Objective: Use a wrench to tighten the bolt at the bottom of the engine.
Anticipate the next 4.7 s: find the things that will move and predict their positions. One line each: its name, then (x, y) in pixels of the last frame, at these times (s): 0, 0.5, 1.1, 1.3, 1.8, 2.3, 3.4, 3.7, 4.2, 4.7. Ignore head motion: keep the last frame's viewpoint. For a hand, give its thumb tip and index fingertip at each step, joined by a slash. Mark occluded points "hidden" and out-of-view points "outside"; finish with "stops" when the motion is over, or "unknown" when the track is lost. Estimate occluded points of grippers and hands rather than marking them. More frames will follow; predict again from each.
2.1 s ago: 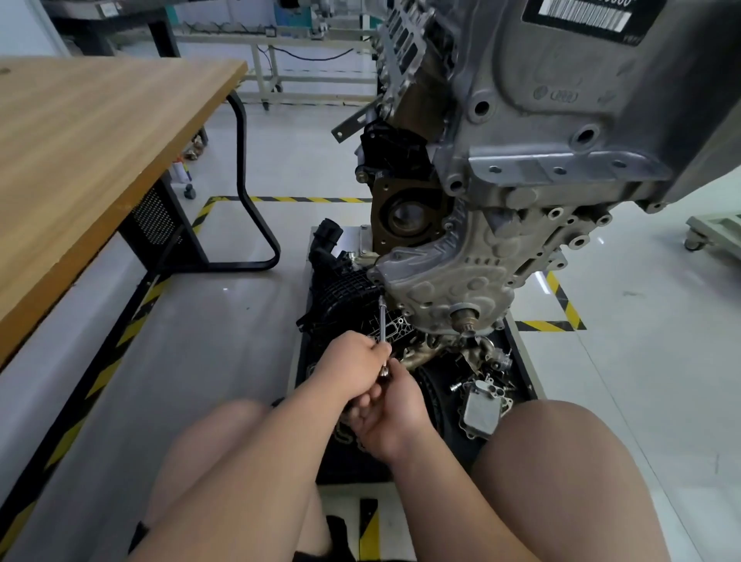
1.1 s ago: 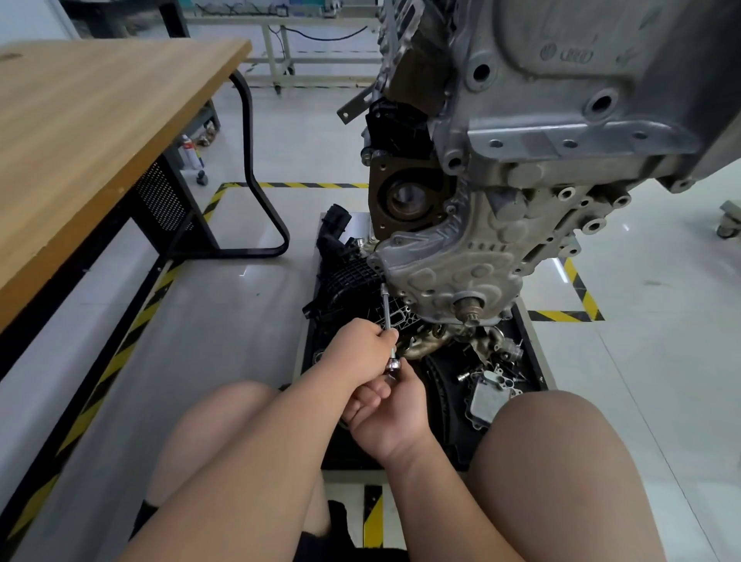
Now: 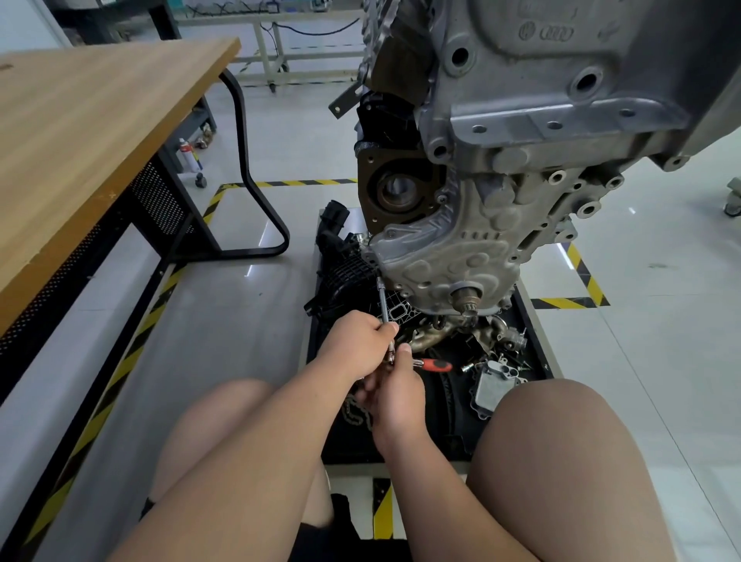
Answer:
red-handled ratchet wrench with extension: (394, 353) (386, 343) (407, 357) (407, 353) (390, 341) (387, 346) (384, 341) (391, 353) (391, 353) (383, 341)
right hand: (396, 345)/(364, 366) (388, 351)/(368, 361) (392, 345)/(369, 369) (391, 346)/(374, 372) (400, 347)/(371, 360) (393, 342)/(363, 364) (386, 342)/(370, 359) (392, 340)/(364, 352) (400, 342)/(368, 351) (380, 345)/(380, 364)

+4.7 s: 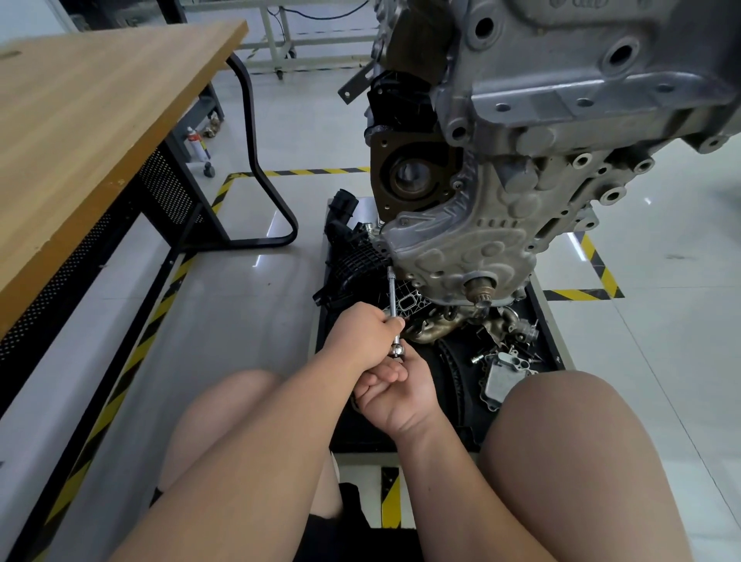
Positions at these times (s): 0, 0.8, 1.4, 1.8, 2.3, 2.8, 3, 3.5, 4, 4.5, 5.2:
red-handled ratchet wrench with extension: (395, 331) (413, 343) (397, 331) (413, 345) (401, 337) (396, 330) (404, 345) (415, 343) (401, 335) (420, 335) (417, 344)
right hand: (391, 336)/(392, 354) (414, 333)/(381, 351) (392, 335)/(388, 351) (402, 333)/(373, 350) (407, 336)/(374, 343) (401, 335)/(375, 339) (400, 334)/(371, 340) (412, 336)/(379, 354) (412, 334)/(380, 337) (407, 328)/(391, 355) (416, 329)/(383, 335)

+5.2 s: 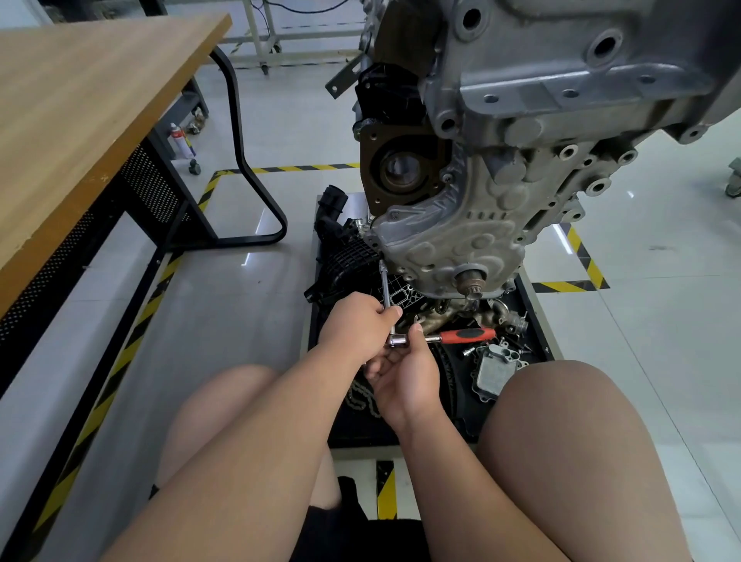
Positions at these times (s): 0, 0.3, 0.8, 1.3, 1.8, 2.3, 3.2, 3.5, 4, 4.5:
red-handled ratchet wrench with extension: (410, 337) (407, 336) (460, 334) (508, 317) (514, 316) (497, 336) (487, 333) (486, 333) (464, 334) (459, 357)
small metal bolts: hidden hidden (369, 295) (373, 305) (391, 322) (391, 300) (390, 290) (391, 288) stops
left hand: (396, 305)/(376, 329) (381, 295)/(384, 322) (364, 286)/(379, 274) (369, 285)/(391, 289) (397, 300)/(402, 310) (392, 286)/(402, 296) (387, 277)/(398, 286) (388, 276)/(401, 284) (390, 275)/(400, 287) (394, 275)/(393, 297)
right hand: (408, 322)/(376, 329) (410, 319)/(376, 334) (438, 326)/(422, 324) (498, 306)/(477, 311) (499, 304)/(480, 310) (488, 329)/(467, 333) (478, 327)/(461, 331) (479, 325)/(462, 330) (469, 331)/(465, 336) (443, 352)/(434, 349)

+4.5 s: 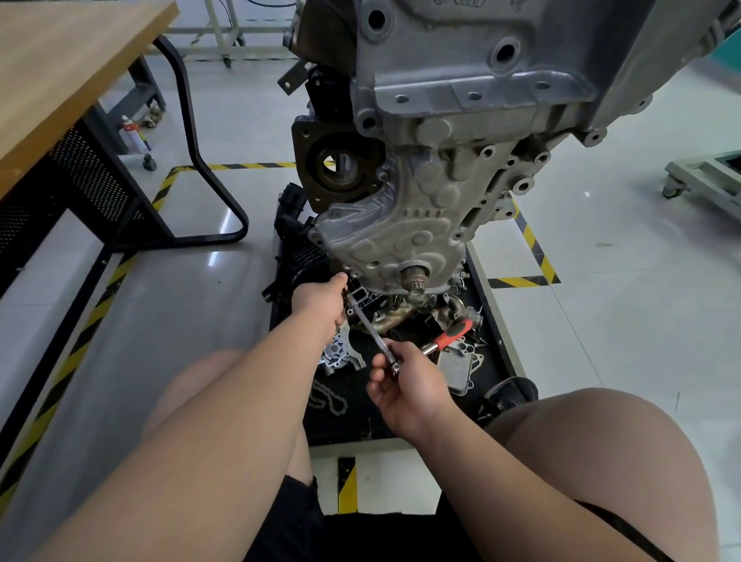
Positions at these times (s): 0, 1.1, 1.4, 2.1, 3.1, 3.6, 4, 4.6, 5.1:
red-handled ratchet wrench with extension: (399, 351) (411, 329) (410, 328) (413, 333) (392, 351) (382, 348) (383, 355) stops
left hand: (342, 272)/(341, 294) (340, 269)/(346, 282) (337, 272)/(342, 287) (340, 272)/(345, 286) (345, 276)/(346, 272) (339, 270)/(338, 282) (346, 274)/(345, 281) (342, 274)/(340, 283) (342, 285)/(353, 288)
right hand: (385, 347)/(375, 344) (379, 329)/(374, 325) (379, 330)/(373, 327) (380, 331)/(374, 328) (358, 343)/(352, 349) (347, 342)/(342, 350) (348, 346)/(343, 351) (349, 345)/(346, 348) (356, 348)/(352, 351)

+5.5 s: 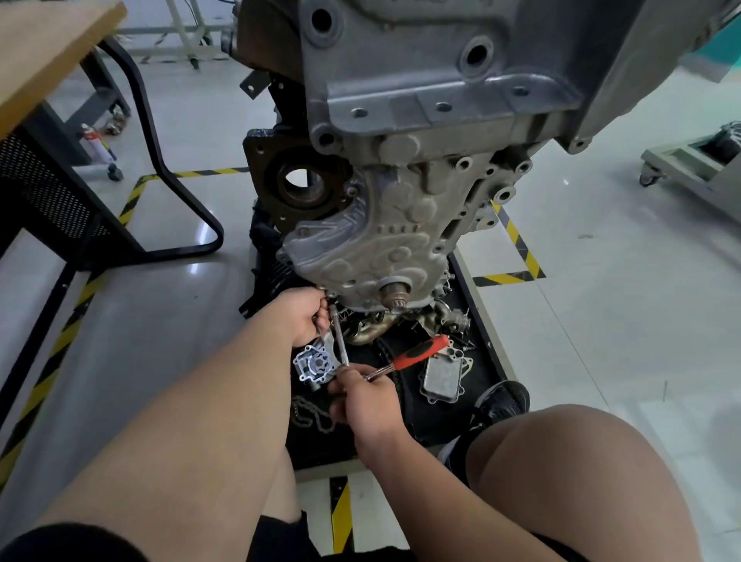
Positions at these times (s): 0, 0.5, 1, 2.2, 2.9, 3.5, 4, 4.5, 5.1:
red-handled ratchet wrench with extension: (375, 371) (365, 374) (347, 365) (348, 360) (335, 358) (356, 376) (344, 369) (336, 360) (350, 379)
left hand: (321, 300)/(326, 298) (323, 295)/(327, 301) (341, 340)/(340, 363) (346, 331)/(338, 354) (336, 328)/(328, 355) (341, 347)/(328, 368) (339, 336)/(344, 358) stops
right hand: (342, 373)/(336, 375) (323, 367)/(322, 366) (336, 356)/(333, 361) (357, 366)/(324, 381) (334, 371)/(314, 393) (328, 374)/(322, 391) (350, 370)/(315, 387) (343, 368)/(307, 398) (334, 372)/(319, 390)

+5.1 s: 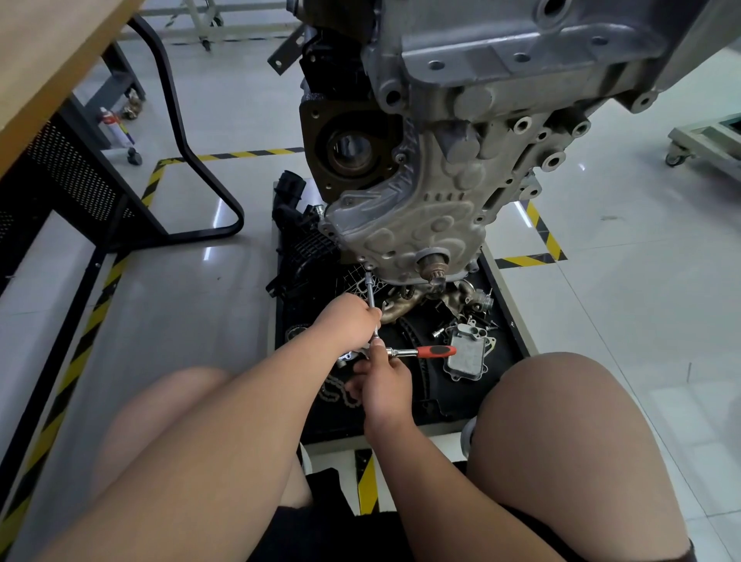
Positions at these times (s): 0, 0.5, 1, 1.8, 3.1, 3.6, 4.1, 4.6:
red-handled ratchet wrench with extension: (389, 349) (378, 330) (378, 330) (391, 348) (392, 347) (382, 342) (378, 333) (378, 342)

